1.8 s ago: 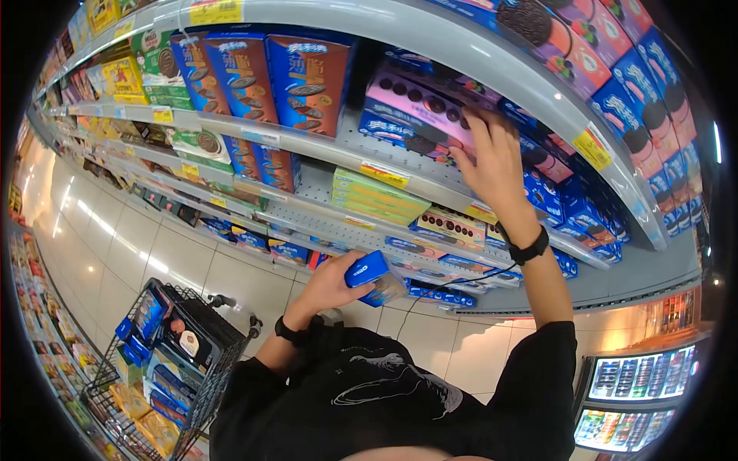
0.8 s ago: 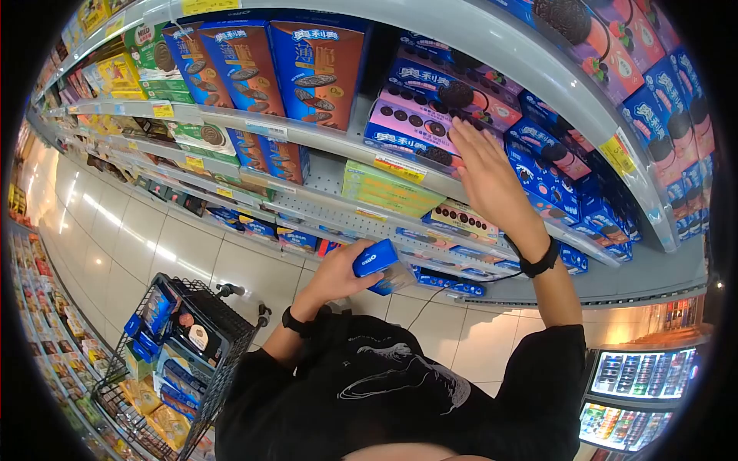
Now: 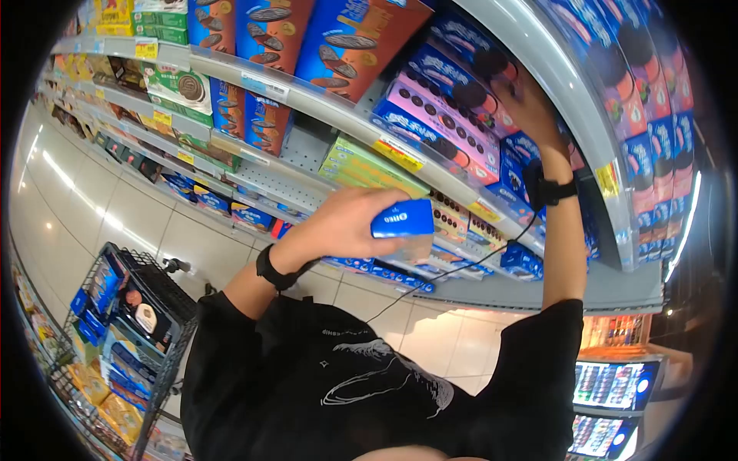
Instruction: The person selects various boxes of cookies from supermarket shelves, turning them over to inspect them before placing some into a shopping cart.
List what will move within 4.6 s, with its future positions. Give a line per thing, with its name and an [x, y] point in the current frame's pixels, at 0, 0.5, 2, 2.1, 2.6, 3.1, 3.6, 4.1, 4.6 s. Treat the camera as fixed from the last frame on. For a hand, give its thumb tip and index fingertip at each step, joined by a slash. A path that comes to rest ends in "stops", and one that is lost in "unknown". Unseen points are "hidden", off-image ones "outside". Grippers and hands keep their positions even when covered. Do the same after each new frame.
blue and grey Oreo Thins box: [402, 227] [396, 238] [410, 246] [413, 248] [411, 251] [398, 251] [394, 245] [409, 254] [411, 274]
pink and blue Oreo box: [461, 88] [468, 78] [463, 108] stops
blue Oreo box with pink end: hidden hidden [551, 171] [545, 173] [540, 179] stops
pink and blue Oreo box: [479, 55] hidden hidden hidden hidden [487, 49] [507, 80] [522, 95] [526, 97]
left hand: [397, 244]/[404, 203] [395, 255]/[404, 214] [404, 262]/[409, 224] [407, 264]/[412, 226] [405, 265]/[408, 228] [397, 265]/[402, 228] [393, 262]/[398, 225] [405, 268]/[412, 231] [405, 284]/[405, 247]
right hand: [494, 83]/[504, 71] [496, 117]/[518, 83] [559, 195]/[575, 164] [553, 196]/[567, 164] [540, 183]/[545, 154] [506, 87]/[516, 58] [541, 119]/[551, 101] [551, 127]/[560, 124] [549, 138]/[559, 126]

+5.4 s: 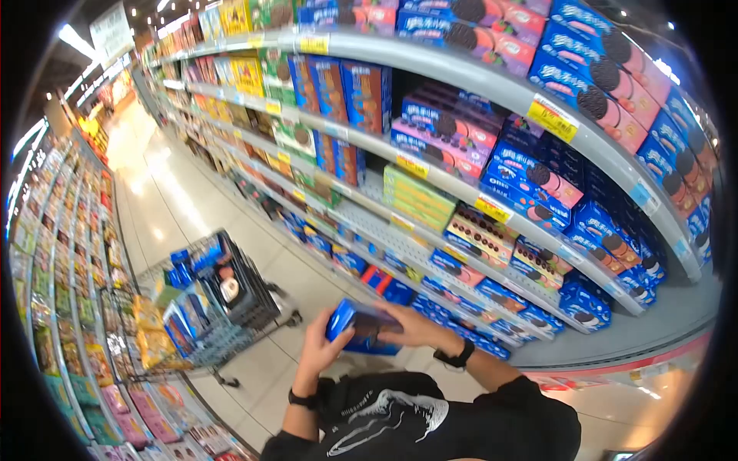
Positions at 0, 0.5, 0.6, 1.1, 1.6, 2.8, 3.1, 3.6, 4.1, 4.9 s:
blue and grey Oreo Thins box: [363, 328] [285, 348] [259, 349] [232, 335] [271, 338] [279, 342] [290, 330] [354, 289] [365, 283] [322, 275]
pink and blue Oreo box: [480, 105] [480, 105] [480, 105] [480, 105] [480, 105] [480, 105] [480, 105] [493, 112] [474, 105] hidden
left hand: [353, 330]/[343, 311] [259, 346]/[247, 317] [234, 342]/[228, 320] [205, 317]/[208, 301] [239, 314]/[248, 301] [252, 318]/[258, 302] [266, 309]/[273, 293] [332, 275]/[330, 255] [346, 270]/[344, 252] [306, 259]/[308, 242]
right hand: [380, 336]/[374, 304] [291, 350]/[294, 331] [266, 347]/[266, 329] [244, 331]/[248, 316] [285, 335]/[290, 322] [298, 335]/[300, 322] [406, 299]/[419, 278] [523, 131]/[536, 115] [508, 117]/[517, 107] [462, 149]/[475, 125]

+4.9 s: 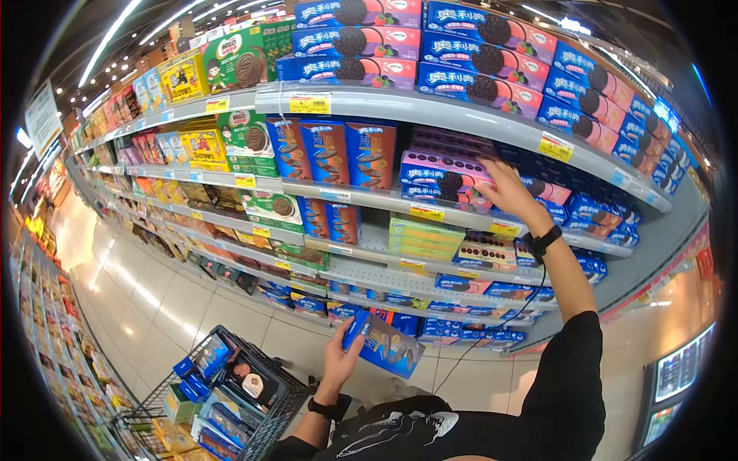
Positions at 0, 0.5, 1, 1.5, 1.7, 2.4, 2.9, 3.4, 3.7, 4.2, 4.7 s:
blue and grey Oreo Thins box: [384, 345] [385, 345] [397, 342] [395, 335] [394, 317] [466, 294] [423, 334] [377, 445] outside [523, 451] [561, 448]
left hand: [362, 338]/[353, 320] [358, 333]/[353, 314] [372, 328]/[367, 310] [366, 323]/[362, 304] [356, 307]/[352, 288] [428, 298]/[422, 281] [419, 338]/[416, 324] [345, 447]/[367, 432] outside/[380, 460] outside/[505, 439] [548, 452]/[544, 437]
right hand: [479, 188]/[481, 162] [474, 195]/[483, 164] [419, 184]/[430, 155] [422, 226]/[427, 193] [428, 300]/[422, 278] [506, 286]/[494, 279] [447, 377]/[460, 342] outside/[386, 459] outside/[424, 458] outside/[543, 441] [572, 457]/[577, 440]

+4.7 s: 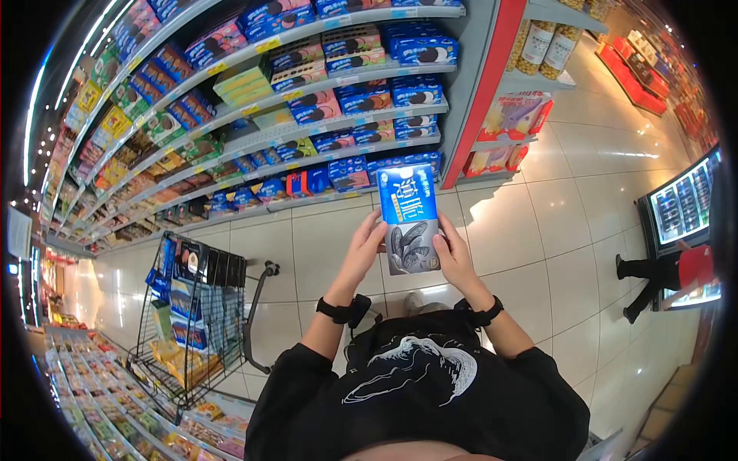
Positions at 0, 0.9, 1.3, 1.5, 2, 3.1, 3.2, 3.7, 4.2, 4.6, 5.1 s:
blue and grey Oreo Thins box: [409, 220] [385, 243] [390, 263] [391, 265] [379, 268] [263, 274] [245, 280] [215, 297] [195, 286] [166, 255] [142, 232]
left hand: [382, 223]/[381, 208] [336, 255]/[333, 237] [355, 263]/[356, 256] [354, 264]/[353, 256] [341, 266]/[340, 259] [231, 278]/[238, 272] [215, 286]/[222, 280] [191, 308]/[196, 302] [179, 301]/[185, 296] [151, 268]/[152, 267] [147, 243]/[135, 242]
right hand: [436, 235]/[437, 208] [422, 218]/[416, 201] [420, 235]/[414, 228] [417, 241]/[414, 229] [403, 246]/[402, 231] [278, 255]/[279, 239] [258, 262]/[259, 243] [220, 275]/[227, 264] [192, 267]/[200, 262] [177, 241]/[181, 236] [151, 241]/[153, 230]

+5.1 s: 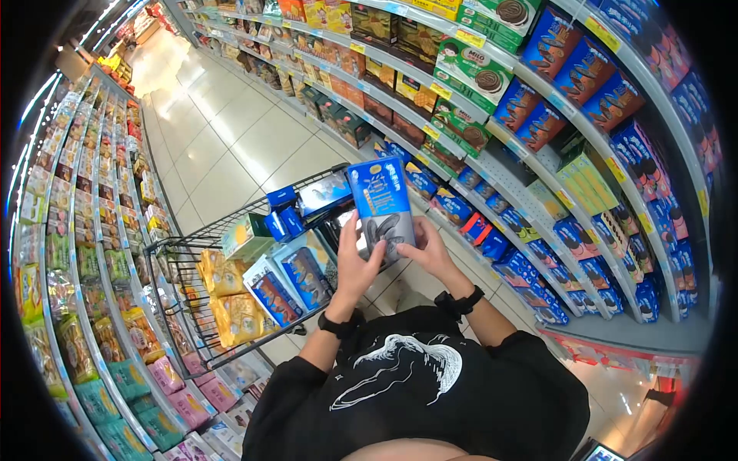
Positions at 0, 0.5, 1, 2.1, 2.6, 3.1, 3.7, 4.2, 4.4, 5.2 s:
blue and grey Oreo Thins box: [382, 210] [382, 235] [365, 252] [359, 275] [357, 275] [432, 256] [508, 181] [498, 168] [500, 172] [509, 158]
left hand: [384, 243]/[356, 211] [355, 255]/[391, 234] [343, 260]/[359, 249] [348, 290]/[341, 294] [348, 289]/[341, 291] [417, 270]/[410, 250] [478, 245]/[476, 236] stops
right hand: [395, 251]/[398, 223] [387, 281]/[392, 258] [366, 268]/[392, 230] [363, 274]/[368, 267] [364, 277]/[368, 269] [439, 272]/[442, 262] [513, 186]/[517, 178] [502, 174]/[508, 161] [505, 181]/[511, 160] [518, 172]/[513, 153]

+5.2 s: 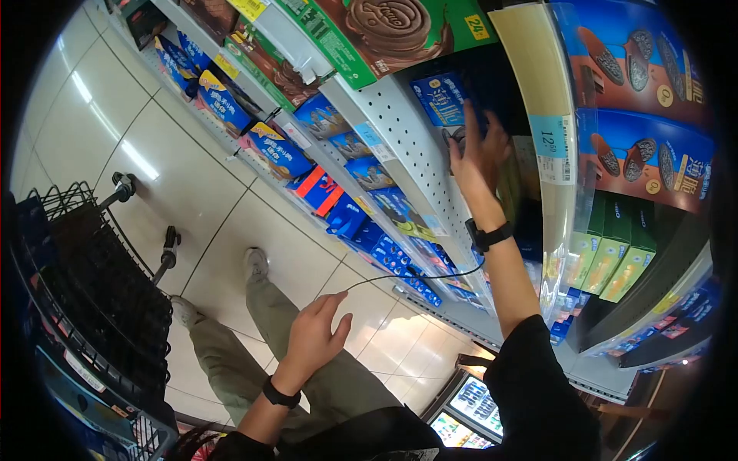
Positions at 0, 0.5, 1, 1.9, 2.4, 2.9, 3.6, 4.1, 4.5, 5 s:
blue and grey Oreo Thins box: hidden hidden hidden hidden outside [455, 348] [463, 160] [444, 142] [435, 169] [435, 169]
blue and grey Oreo Thins box: hidden hidden hidden hidden hidden [411, 407] [350, 326] [354, 316] [361, 300] [358, 280]
left hand: [348, 317]/[344, 296] [346, 345]/[339, 322] unknown
right hand: [454, 143]/[464, 105] [436, 165]/[465, 120] outside/[102, 439] unknown

